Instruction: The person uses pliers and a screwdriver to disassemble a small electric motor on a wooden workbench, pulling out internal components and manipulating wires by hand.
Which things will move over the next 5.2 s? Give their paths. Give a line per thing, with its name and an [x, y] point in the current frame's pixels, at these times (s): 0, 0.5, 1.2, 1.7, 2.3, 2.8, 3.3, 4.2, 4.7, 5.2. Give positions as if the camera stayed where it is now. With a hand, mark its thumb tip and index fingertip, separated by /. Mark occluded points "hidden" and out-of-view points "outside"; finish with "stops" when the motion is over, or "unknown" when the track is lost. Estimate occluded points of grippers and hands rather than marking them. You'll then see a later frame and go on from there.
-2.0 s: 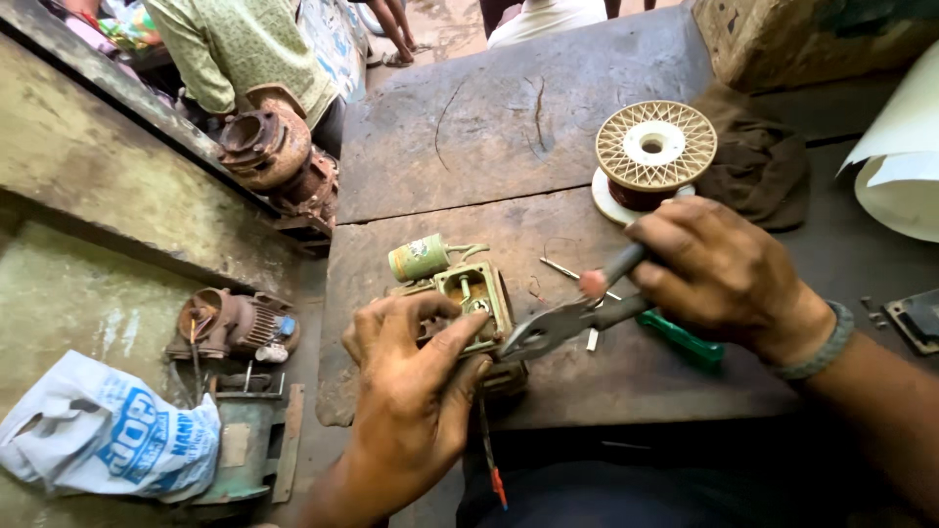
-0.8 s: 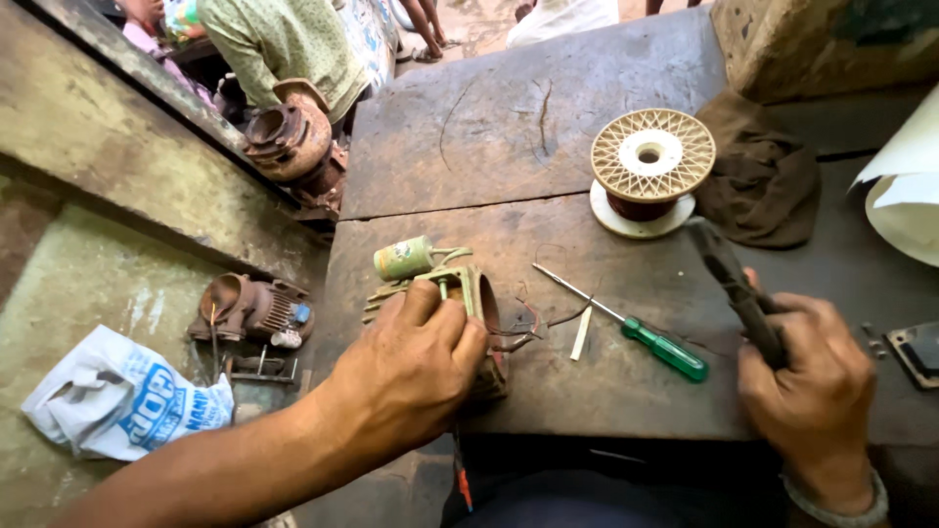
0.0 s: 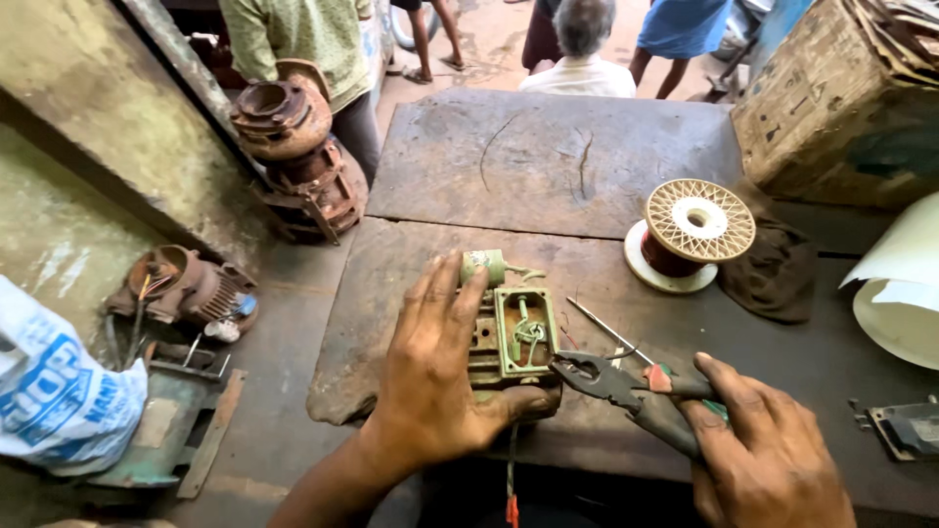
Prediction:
black-handled pliers: [640, 396] [633, 392] [631, 354] [641, 397] [634, 353] [644, 364] [666, 410] [653, 374] [651, 379] [617, 350]
left hand: [543, 397]/[476, 263] [552, 394]/[463, 266] [546, 395]/[466, 276] [543, 390]/[461, 276] [539, 393]/[461, 282] [536, 388]/[464, 288] [536, 390]/[467, 296] [543, 394]/[471, 299] [542, 396]/[474, 300] [556, 393]/[492, 296]
right hand: [714, 442]/[690, 395] [702, 438]/[688, 402] [650, 352]/[657, 284] [711, 430]/[701, 352] [673, 340]/[656, 278] [670, 365]/[674, 294] [741, 426]/[732, 361] [700, 373]/[689, 317] [696, 378]/[690, 311] [652, 319]/[662, 301]

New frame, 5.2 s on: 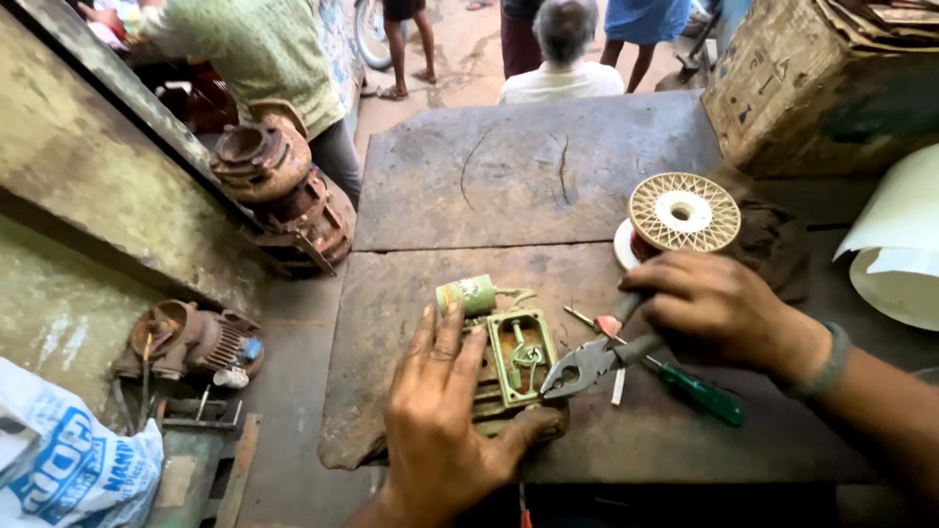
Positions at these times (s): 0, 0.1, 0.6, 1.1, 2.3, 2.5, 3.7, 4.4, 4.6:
black-handled pliers: [610, 353] [611, 356] [750, 319] [686, 341] [687, 340] [689, 342] [703, 342] stops
green finned electric motor: [502, 371] [502, 370] [512, 360] [525, 358] [488, 363] stops
black rectangular terminal box cover: [911, 390] [911, 390] [911, 390] [911, 390] [911, 390] [911, 390] [911, 390] [885, 388] [898, 383]
left hand: [551, 412]/[475, 324] [553, 416]/[475, 328] [533, 403]/[549, 373] [535, 393]/[516, 367] [505, 419]/[487, 411] [591, 495]/[589, 477] [831, 419]/[842, 389] [866, 412]/[880, 364] [827, 441]/[839, 393]
right hand: [639, 320]/[646, 302] [649, 341]/[651, 322] [766, 348]/[758, 314] [740, 382]/[736, 354] [760, 392]/[762, 351] [753, 395]/[765, 353] outside outside/[932, 354] [938, 407]/outside

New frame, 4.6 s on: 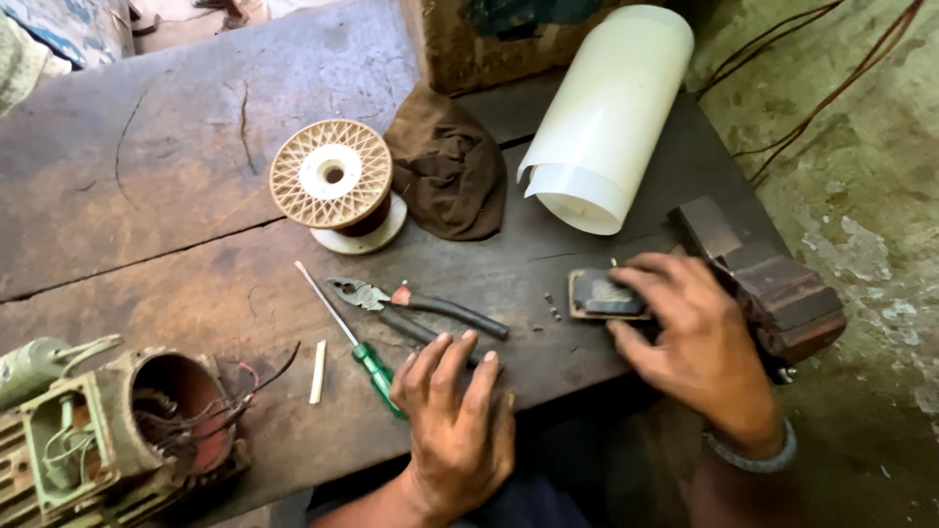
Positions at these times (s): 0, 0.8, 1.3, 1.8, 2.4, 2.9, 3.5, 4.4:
green finned electric motor: [106, 437] [106, 437] [106, 437] [106, 437] [106, 437] [106, 437] [106, 437] [121, 454]
black rectangular terminal box cover: [607, 295] [520, 254] stops
small screws: [553, 307] [553, 307] [550, 298] [522, 243] [504, 258] [504, 258] hidden hidden
left hand: [507, 394]/[493, 352] [497, 418]/[484, 390] [500, 420]/[487, 391] [499, 423]/[486, 390] [505, 426]/[492, 393] [514, 426]/[502, 394] outside [51, 520]/[90, 463]
right hand: [617, 323]/[621, 268] [566, 271]/[572, 250] [546, 303]/[550, 285] [527, 253]/[530, 231] [542, 298]/[546, 280] [608, 293]/[628, 267] [549, 322]/[571, 307] [90, 482]/[49, 466]

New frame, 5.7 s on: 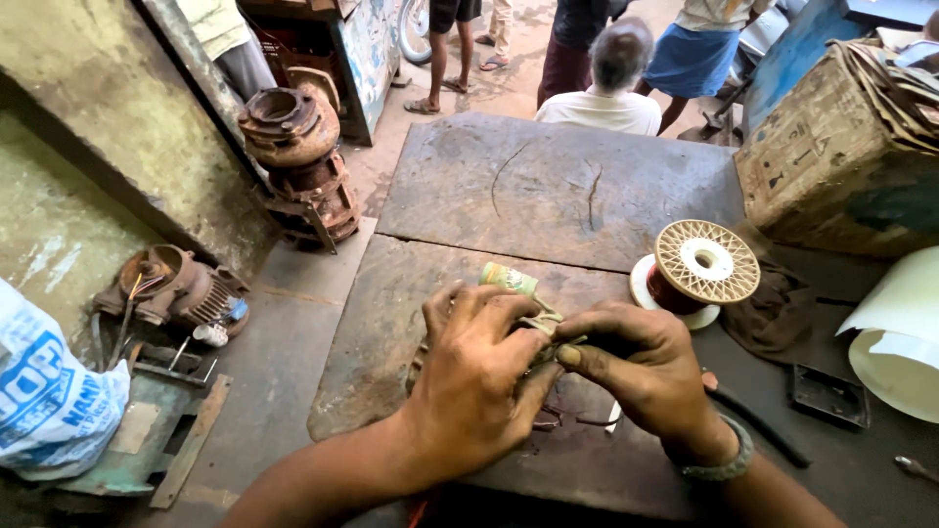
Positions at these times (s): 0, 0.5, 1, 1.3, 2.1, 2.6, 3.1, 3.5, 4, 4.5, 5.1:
black-handled pliers: [734, 406] [734, 406] [734, 406] [734, 406] [715, 390] [629, 408] [602, 398] [592, 384] [585, 384] [622, 412] [617, 446]
green finned electric motor: [491, 359] [482, 356] [483, 357] [505, 359] [503, 360] [485, 357] [477, 360] [469, 359] [473, 360] [480, 361] [497, 362]
left hand: [554, 373]/[551, 335] [551, 363]/[549, 356] [552, 370]/[550, 364] [551, 372]/[546, 360] [556, 369]/[564, 352] [560, 367]/[555, 354] [553, 376]/[551, 364] [550, 382]/[548, 362] [554, 379]/[550, 365] [548, 378]/[542, 351] [516, 382]/[521, 347]
right hand: [570, 356]/[562, 333] [592, 324]/[578, 321] [560, 363]/[554, 348] [612, 360]/[607, 339] [735, 428]/[759, 411] [631, 476]/[625, 440] [605, 466]/[600, 415] [589, 452]/[590, 419] [576, 435]/[564, 419] [640, 452]/[644, 419] outside/[628, 491]

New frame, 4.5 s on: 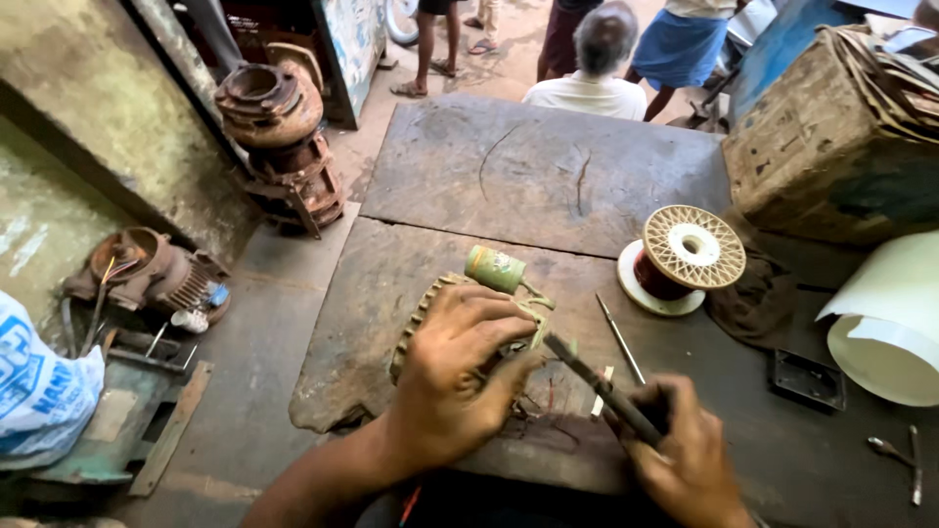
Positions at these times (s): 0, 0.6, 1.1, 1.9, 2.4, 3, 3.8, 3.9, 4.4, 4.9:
black-handled pliers: [605, 392] [601, 425] [705, 392] [570, 431] [578, 424] [571, 394] [531, 380] [527, 380] [541, 395] [673, 425]
green finned electric motor: [464, 340] [481, 342] [485, 347] [484, 341] [487, 345] [493, 332] [487, 326] [485, 327] [485, 326] [483, 337]
left hand: [531, 353]/[524, 325] [499, 358]/[504, 322] [513, 332]/[514, 316] [506, 343]/[506, 317] [523, 335]/[517, 321] [527, 325]/[520, 316] [524, 327]/[514, 315] [524, 325]/[514, 314] [510, 334]/[502, 328] [575, 469]/[568, 470]
right hand: [622, 430]/[625, 397] [633, 508]/[610, 469] [672, 484]/[678, 449] [577, 487]/[559, 485] [665, 497]/[571, 483] [626, 486]/[534, 448] [532, 465]/[510, 420] [531, 465]/[503, 444] [543, 470]/[520, 423] [672, 490]/[684, 420]

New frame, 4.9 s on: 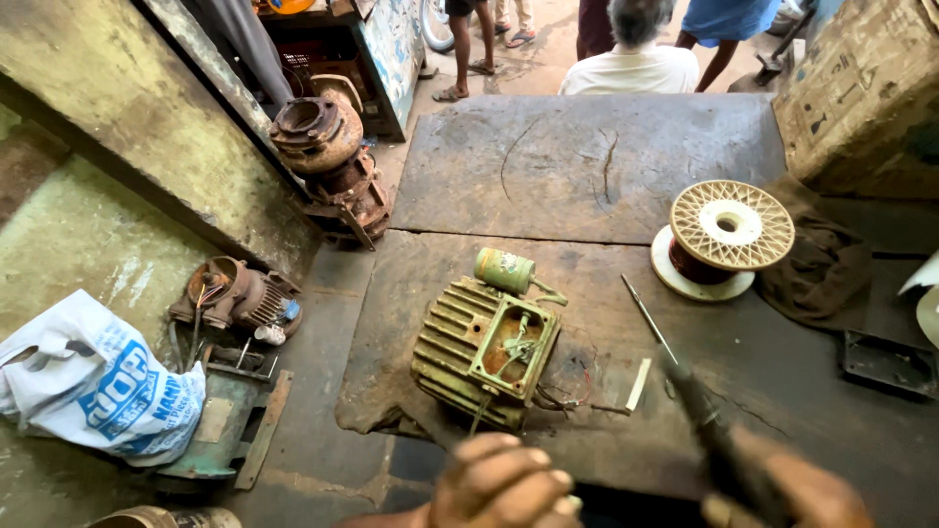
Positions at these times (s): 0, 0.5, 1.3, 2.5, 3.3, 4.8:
black-handled pliers: [710, 431] [801, 369] [802, 384] stops
left hand: [574, 490]/[563, 492] [619, 433]/[626, 398] [507, 378]/[547, 328] [486, 451]/[466, 393] [516, 323]/[517, 279] [502, 312]/[500, 288]
right hand: [716, 501]/[728, 422] [785, 413]/[838, 376] [546, 397]/[547, 358] [542, 385]/[544, 363] [539, 381]/[542, 355] [775, 331]/[796, 324]

